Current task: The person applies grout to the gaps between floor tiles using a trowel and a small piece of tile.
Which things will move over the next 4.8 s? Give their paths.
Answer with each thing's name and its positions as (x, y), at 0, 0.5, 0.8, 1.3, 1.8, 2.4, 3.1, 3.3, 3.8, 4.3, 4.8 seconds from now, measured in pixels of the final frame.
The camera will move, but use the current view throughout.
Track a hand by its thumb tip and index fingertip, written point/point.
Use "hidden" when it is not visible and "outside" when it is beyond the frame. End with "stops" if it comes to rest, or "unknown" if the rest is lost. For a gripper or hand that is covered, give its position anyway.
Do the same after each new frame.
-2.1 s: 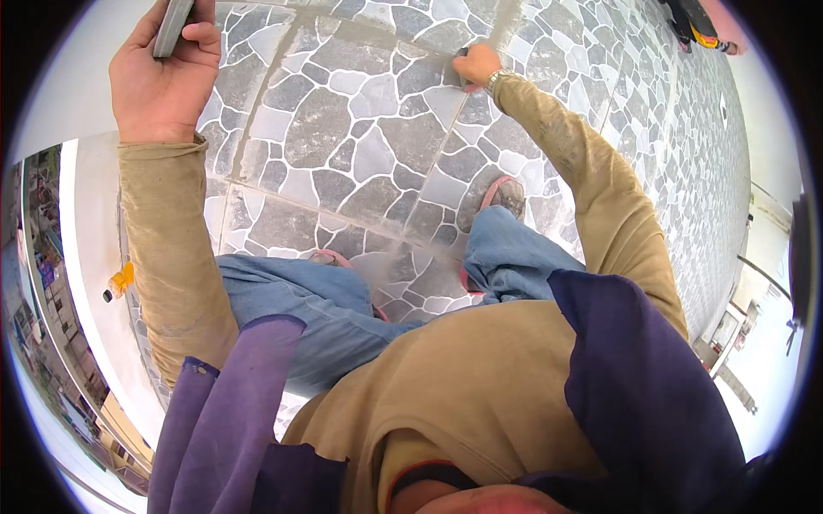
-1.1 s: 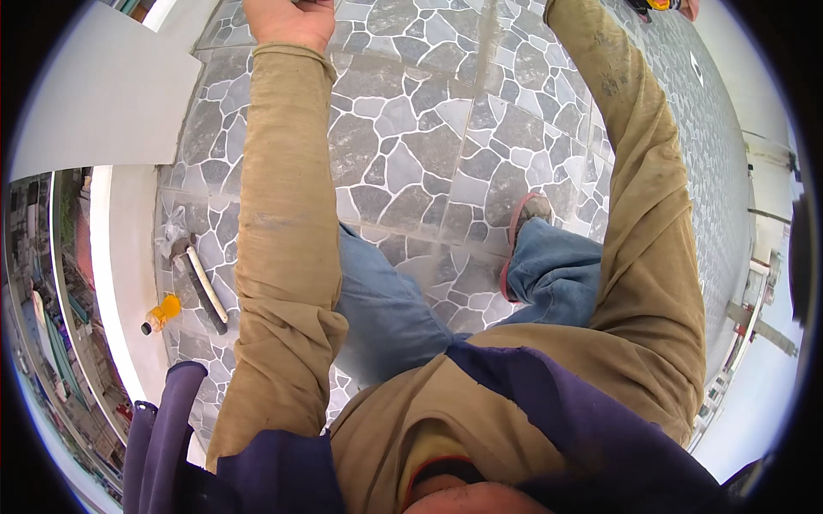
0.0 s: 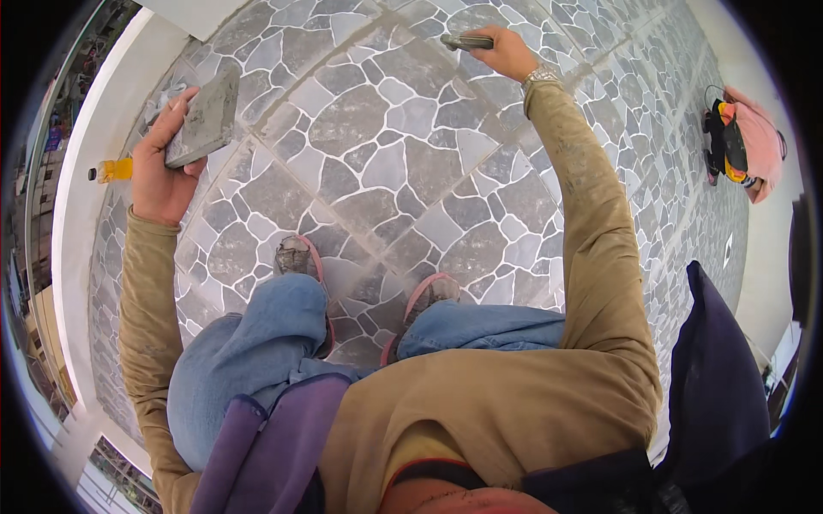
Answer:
grey rectangular grout spreader piece: (206, 120) (164, 203) (192, 192) (183, 205) (221, 175) (268, 204) (314, 208) (341, 186) (377, 163) (363, 158) (368, 166)
dark grey flat grout scraper: (468, 42) (446, 44) (418, 27) (426, 40) (433, 54) (521, 108) (516, 153) (495, 137) (432, 161) (492, 150) (457, 147)
left hand: (176, 108)/(198, 87) (144, 198)/(155, 181) (170, 183)/(182, 166) (162, 196)/(174, 181) (198, 166)/(213, 151) (249, 191)/(263, 182) (293, 193)/(309, 186) (321, 177)/(337, 170) (353, 160)/(367, 140) (342, 158)/(352, 130) (353, 167)/(364, 138)
right hand: (478, 53)/(462, 29) (469, 49)/(439, 36) (432, 28)/(411, 20) (422, 21)/(404, 16) (448, 52)/(435, 48) (537, 123)/(514, 105) (538, 161)/(512, 141) (504, 160)/(498, 125) (467, 183)/(431, 147) (525, 132)/(491, 122) (480, 133)/(462, 135)

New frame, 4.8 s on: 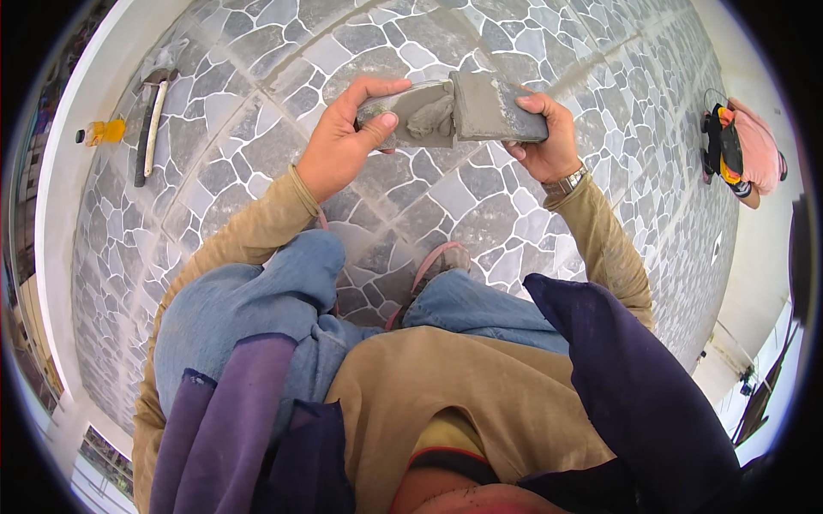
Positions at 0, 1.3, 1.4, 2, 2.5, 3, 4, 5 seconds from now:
grey rectangular grout spreader piece: (411, 116) (358, 128) (362, 137) (353, 134) (337, 134) (347, 138) (376, 154) (301, 100)
dark grey flat grout scraper: (498, 109) (389, 9) outside outside outside outside (528, 109) (497, 65)
left hand: (396, 115)/(408, 87) (343, 126)/(354, 106) (344, 136)/(355, 116) (336, 132)/(346, 114) (315, 131)/(325, 110) (325, 137)/(333, 114) (355, 147)/(359, 121) (280, 103)/(285, 74)
right hand: (523, 99)/(504, 99) (401, 19)/(397, 10) outside (410, 2)/outside outside (397, 12)/(392, 2) (537, 117)/(525, 110) (508, 82)/(496, 62)

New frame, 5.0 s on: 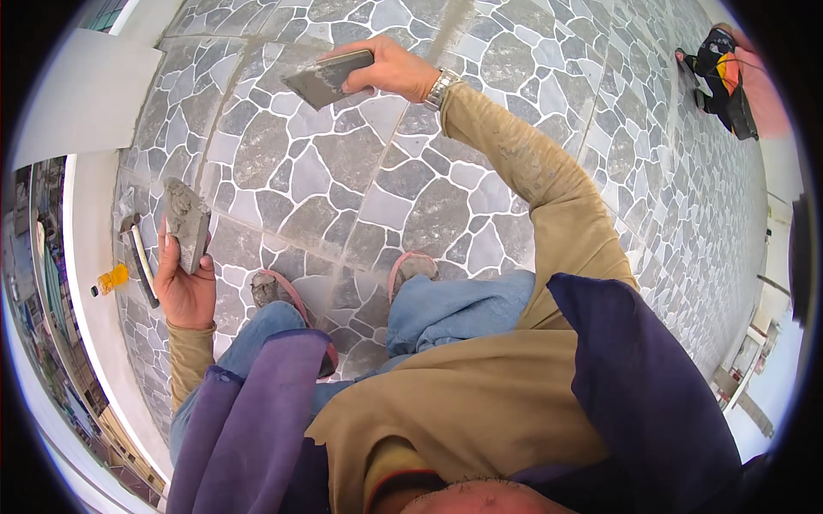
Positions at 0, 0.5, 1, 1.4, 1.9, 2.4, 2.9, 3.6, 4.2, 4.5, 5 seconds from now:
grey rectangular grout spreader piece: (186, 224) (203, 199) (224, 172) (244, 149) (260, 224) (277, 218) (262, 238) (236, 224) (246, 230) (225, 238) (251, 221)
dark grey flat grout scraper: (327, 78) (272, 160) (355, 203) (427, 242) (306, 225) (417, 171) (437, 113) (441, 89) (400, 130) (424, 154) (398, 143)
right hand: (346, 87)/(329, 75) (272, 158)/(267, 153) (400, 88)/(408, 70) (426, 260)/(431, 234) (332, 222)/(283, 216) (445, 180)/(408, 166) (467, 123)/(430, 109) (460, 101)/(437, 84) (428, 128)/(387, 120) (447, 159)/(421, 144) (413, 156)/(402, 139)

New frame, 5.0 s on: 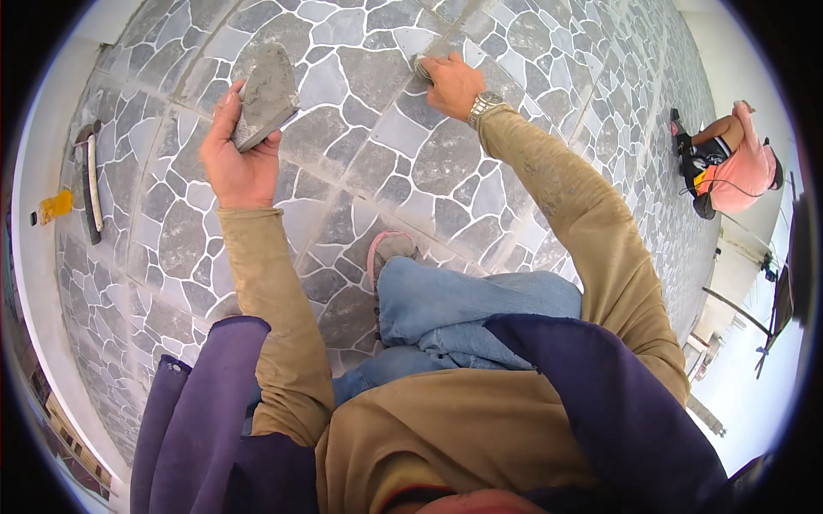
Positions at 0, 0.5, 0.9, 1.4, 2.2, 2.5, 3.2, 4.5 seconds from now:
grey rectangular grout spreader piece: (265, 96) (255, 113) (248, 113) (256, 78) (235, 100) (200, 112) (164, 113) (148, 129)
dark grey flat grout scraper: (423, 69) (449, 56) (466, 29) (405, 112) (464, 28) (418, 74) (438, 133) (420, 144)
left hand: (225, 102)/(241, 82) (216, 117)/(232, 96) (210, 117)/(225, 97) (216, 91)/(232, 68) (198, 111)/(213, 88) (167, 117)/(179, 93) (140, 134)/(149, 102) (124, 148)/(132, 116)
right hand: (437, 84)/(427, 66) (463, 71)/(451, 49) (472, 34)/(467, 21) (426, 122)/(402, 108) (472, 40)/(463, 24) (429, 86)/(420, 71) (466, 143)/(428, 120) (450, 148)/(406, 129)

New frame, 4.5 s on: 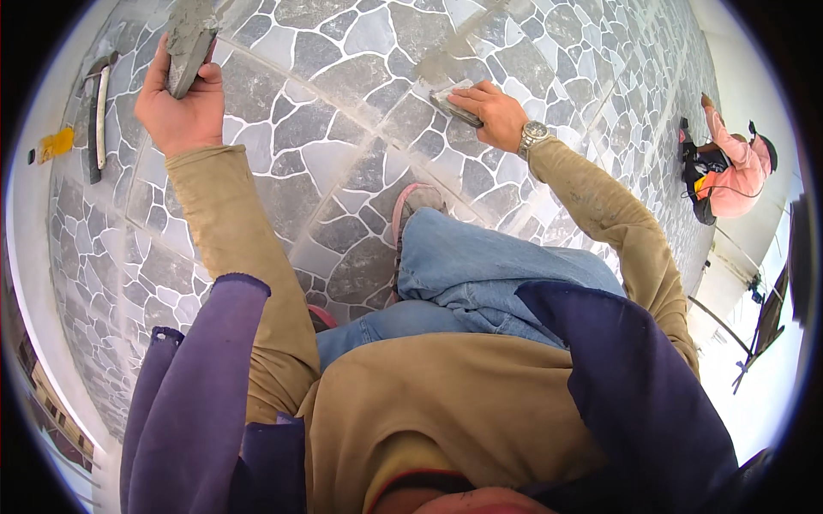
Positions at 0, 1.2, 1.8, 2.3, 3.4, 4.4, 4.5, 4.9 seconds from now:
grey rectangular grout spreader piece: (190, 44) (188, 50) (231, 35) (173, 58) (202, 69) (212, 78) (211, 77) (286, 63)
dark grey flat grout scraper: (457, 105) (441, 112) (400, 128) (431, 112) (386, 130) (397, 106) (389, 121) (476, 61)
left hand: (159, 60)/(174, 29) (157, 67)/(168, 40) (193, 44)/(212, 18) (142, 75)/(157, 46) (174, 76)/(191, 50) (179, 76)/(195, 53) (180, 68)/(194, 47) (255, 58)/(271, 47)
right hand: (484, 113)/(446, 89) (467, 121)/(442, 102) (419, 148)/(401, 119) (456, 130)/(430, 99) (403, 149)/(390, 129) (413, 118)/(401, 98) (403, 136)/(389, 113) (481, 78)/(473, 60)

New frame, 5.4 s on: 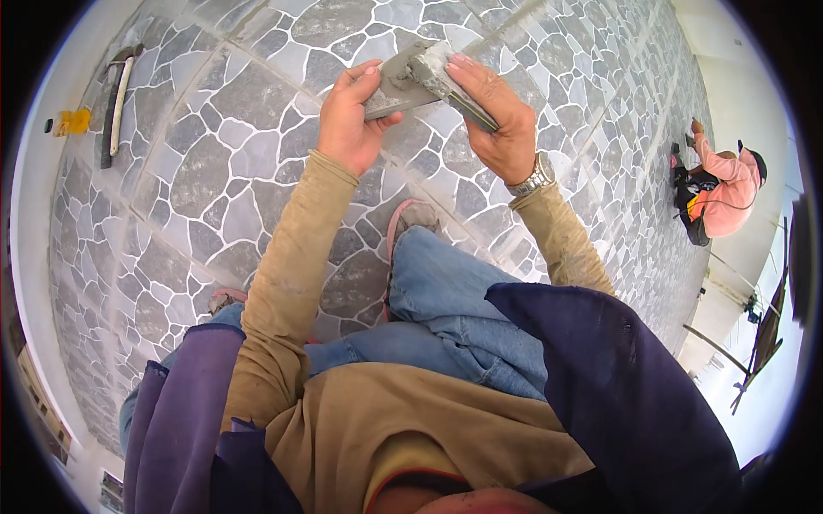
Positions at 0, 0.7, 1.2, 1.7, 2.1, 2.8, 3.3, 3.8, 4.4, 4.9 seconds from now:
grey rectangular grout spreader piece: (400, 81) (401, 68) (320, 45) (271, 55) (240, 44) (244, 61) (302, 32) (411, 13) (362, 40) (387, 47)
dark grey flat grout scraper: (454, 90) (485, 78) (516, 32) (419, 111) (479, 63) (385, 147) (434, 49) (469, 38) (469, 43) (506, 10)
left hand: (370, 72)/(383, 66) (375, 55)/(381, 44) (279, 43)/(294, 31) (229, 46)/(247, 26) (200, 57)/(213, 36) (205, 65)/(215, 46) (271, 43)/(277, 23) (400, 44)/outside (352, 81)/(358, 64) (345, 38)/(367, 29)
right hand: (471, 102)/(453, 63) (506, 70)/(486, 72) (515, 37)/(507, 28) (434, 123)/(429, 106) (492, 79)/(471, 51) (406, 156)/(393, 135) (455, 54)/(434, 41) (504, 29)/(476, 23) (519, 36)/(490, 29) (498, 50)/(495, 7)

